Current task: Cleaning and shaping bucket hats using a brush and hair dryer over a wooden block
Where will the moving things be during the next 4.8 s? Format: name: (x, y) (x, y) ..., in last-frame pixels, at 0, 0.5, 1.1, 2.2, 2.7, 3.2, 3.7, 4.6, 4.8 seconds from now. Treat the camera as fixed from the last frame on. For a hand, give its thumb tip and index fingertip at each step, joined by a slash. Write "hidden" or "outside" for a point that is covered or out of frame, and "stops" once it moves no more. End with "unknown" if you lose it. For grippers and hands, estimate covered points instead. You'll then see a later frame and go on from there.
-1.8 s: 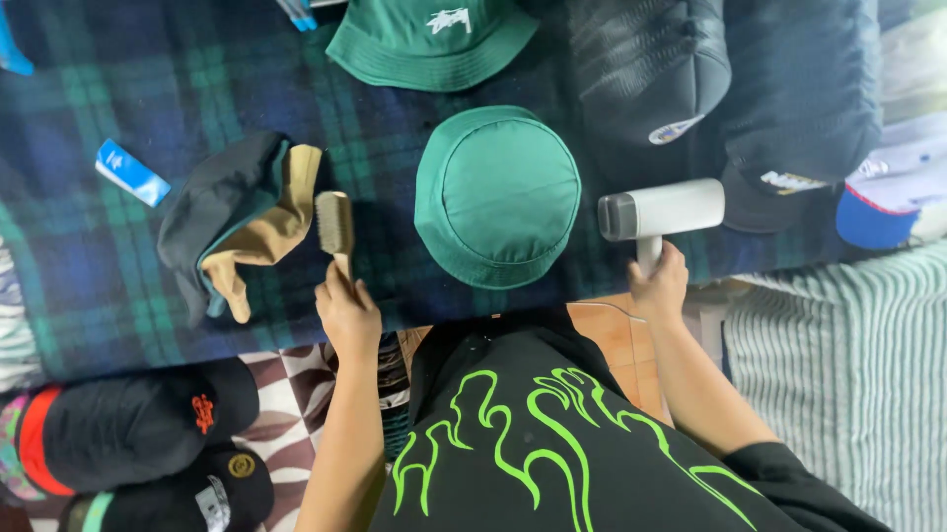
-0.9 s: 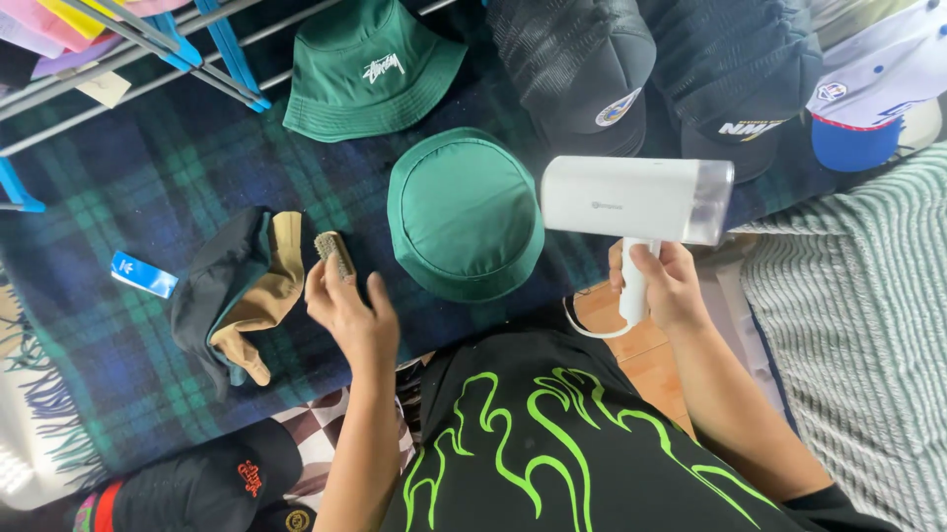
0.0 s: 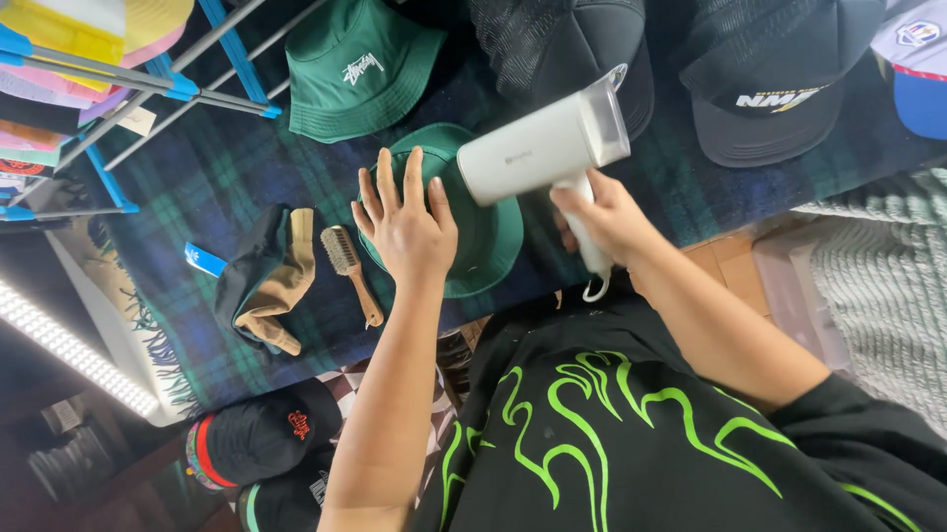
white handheld steamer dryer: (547, 148) (571, 196) (555, 143) (337, 155) (343, 300) (498, 242) (350, 208) (403, 191) (368, 202)
left hand: (433, 181)/(416, 153) (434, 180)/(418, 154) (433, 184)/(416, 158) (441, 295)/(379, 265) (412, 284)/(383, 256) (403, 280)/(380, 245) (397, 281)/(376, 246) (388, 286)/(381, 255) (390, 283)/(388, 255)
right hand: (553, 193)/(557, 192) (580, 233)/(585, 242) (571, 179)/(572, 183) (361, 194)/(389, 167) (375, 329)/(374, 272) (497, 297)/(513, 316) (371, 272)/(401, 257) (425, 257)/(447, 233) (392, 270)/(419, 236)

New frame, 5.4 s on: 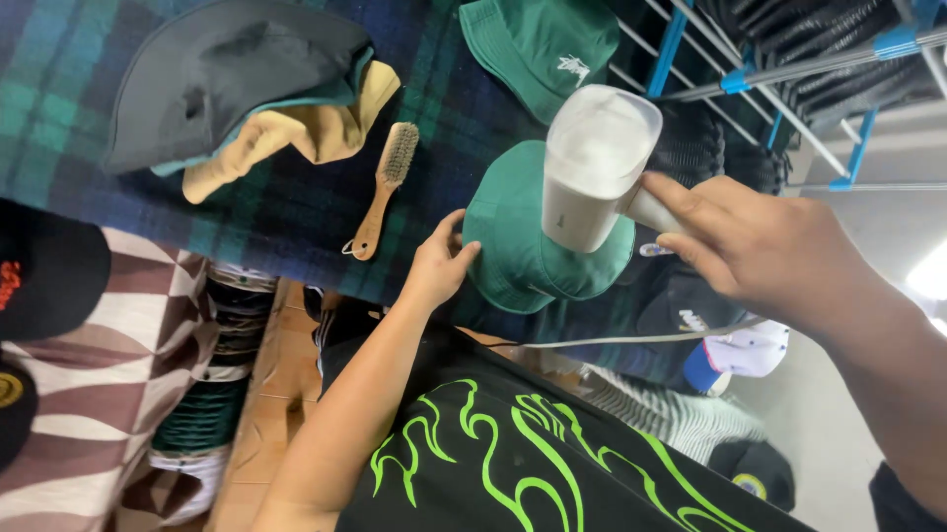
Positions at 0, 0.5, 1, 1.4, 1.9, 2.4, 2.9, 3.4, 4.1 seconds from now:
white handheld steamer dryer: (598, 170) (502, 164) (458, 146) (574, 92) (674, 164) (687, 213) (652, 105) (449, 161) (455, 296)
left hand: (476, 244)/(464, 211) (476, 247)/(479, 238) (502, 274)/(495, 260) (498, 274)/(494, 265) (496, 274)/(487, 264) (480, 278)/(471, 273) (491, 281)/(485, 281) (434, 268)/(434, 254) (416, 272)/(423, 265)
right hand: (668, 238)/(647, 179) (588, 199)/(556, 151) (486, 126)/(471, 110) (626, 90)/(613, 74) (711, 202)/(704, 176) (707, 266)/(712, 240) (717, 131)/(688, 87) (507, 176)/(492, 179) (508, 359)/(486, 304)

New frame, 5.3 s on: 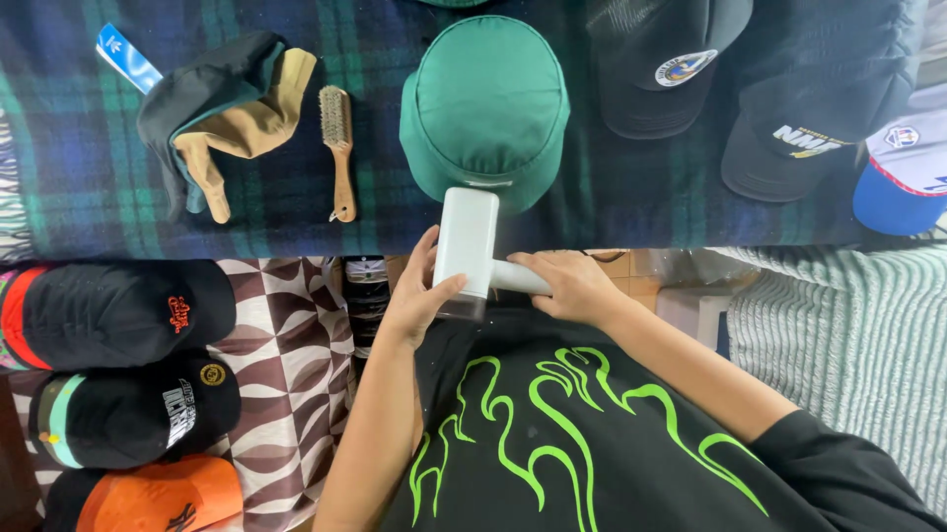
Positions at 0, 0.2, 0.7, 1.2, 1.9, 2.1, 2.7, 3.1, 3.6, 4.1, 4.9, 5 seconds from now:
white handheld steamer dryer: (469, 254) (508, 255) (566, 254) (638, 239) (685, 184) (789, 148) (773, 87) (787, 78) (778, 93) (750, 148) (732, 126) (689, 106)
left hand: (463, 281)/(434, 231) (492, 286)/(448, 224) (538, 271)/(473, 225) (600, 257)/(509, 204) (529, 132)/(518, 87) (501, 79)/(483, 36) (515, 79)/(493, 33) (519, 83)/(495, 39) (528, 98)/(506, 41) (527, 100)/(504, 46) (403, 178)/(387, 151) (388, 169)/(382, 151)
right hand: (529, 295)/(512, 257) (547, 294)/(532, 253) (560, 268)/(543, 238) (566, 267)/(553, 239) (571, 243)/(577, 263) (596, 226)/(603, 240) (594, 183)/(594, 193) (621, 183)/(617, 190) (629, 188)/(626, 199) (653, 205)/(656, 213) (668, 201)/(675, 178) (630, 186)/(628, 168)

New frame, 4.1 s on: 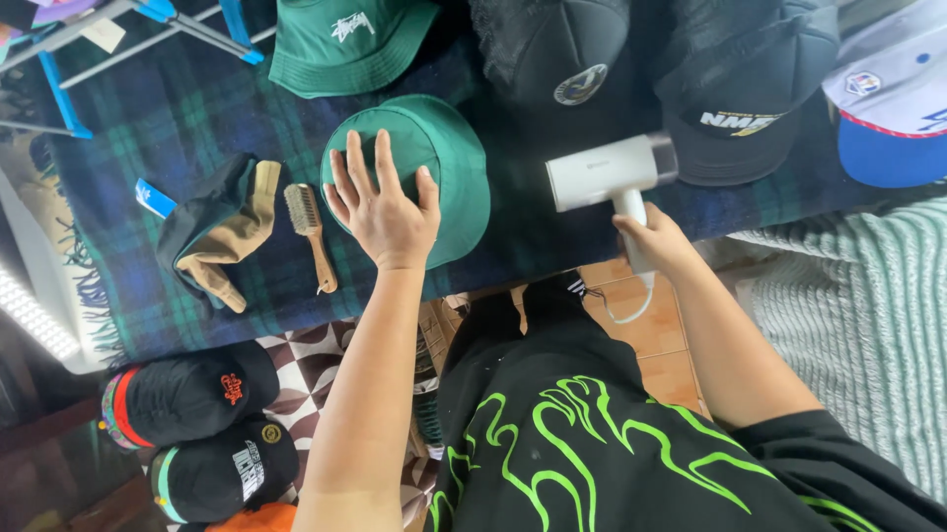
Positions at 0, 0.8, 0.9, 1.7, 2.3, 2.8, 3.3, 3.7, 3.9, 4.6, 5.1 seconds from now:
green bucket hat with white logo: (408, 177) (408, 177) (408, 177) (389, 158) (336, 164) (344, 134) (351, 131) (381, 174) (398, 208) (430, 269) (447, 265)
left hand: (422, 170)/(383, 134) (350, 256)/(335, 235) (339, 250)/(337, 233) (319, 207)/(301, 165) (249, 229)/(234, 172) (263, 226)/(251, 198) (262, 212)/(259, 194) (281, 252)/(280, 231) (309, 275)/(305, 237) (388, 304)/(377, 258) (429, 310)/(402, 262)
right hand: (606, 218)/(623, 221) (605, 217)/(607, 193) (560, 213)/(556, 195) (501, 161)/(499, 135) (488, 170)/(485, 107) (481, 133)/(478, 118) (478, 94)/(463, 84) (527, 151)/(502, 138) (528, 177)/(508, 164) (501, 182)/(480, 186) (507, 241)/(460, 219)

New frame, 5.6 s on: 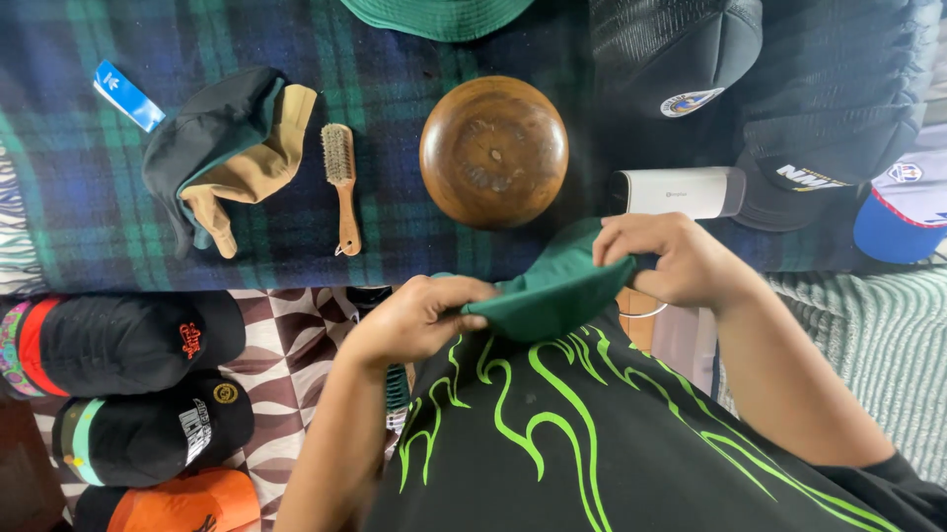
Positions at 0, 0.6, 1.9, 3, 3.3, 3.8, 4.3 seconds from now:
green bucket hat with white logo: (550, 293) (582, 357) (467, 27) outside outside outside outside
left hand: (487, 316)/(500, 306) (512, 344)/(523, 354) (360, 31)/(354, 6) outside outside outside outside
right hand: (621, 272)/(606, 277) (706, 335)/(632, 339) (567, 34)/outside outside outside outside outside

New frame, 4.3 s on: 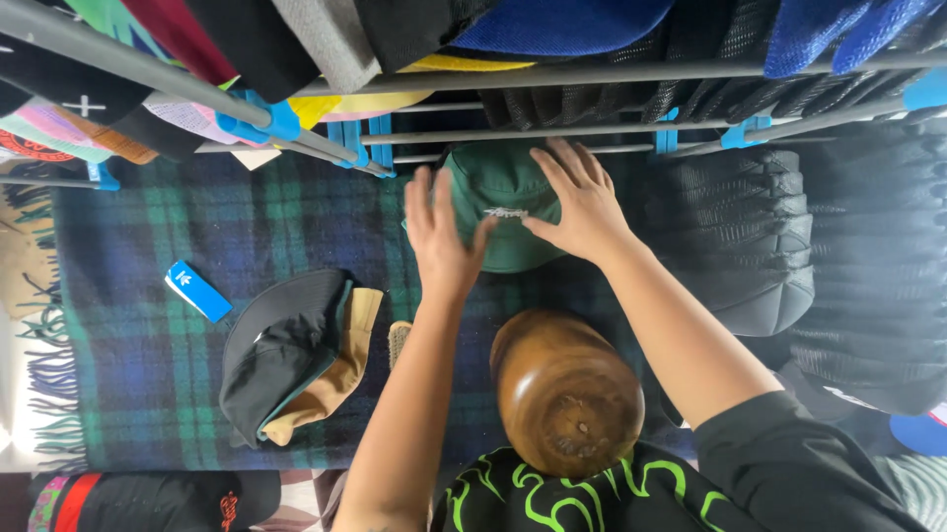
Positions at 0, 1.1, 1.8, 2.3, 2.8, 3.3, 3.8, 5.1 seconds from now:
black Adidas bucket hat: (284, 343) (274, 352) (456, 432) (538, 484) outside outside (799, 506) (498, 502)
left hand: (496, 218)/(445, 172) (296, 372)/(277, 355) (263, 514)/(292, 474) outside/(613, 502) outside outside outside outside/(377, 511)
right hand: (529, 224)/(536, 152) (432, 452)/(403, 416) (564, 430)/(575, 379) outside outside outside outside/(837, 529) outside

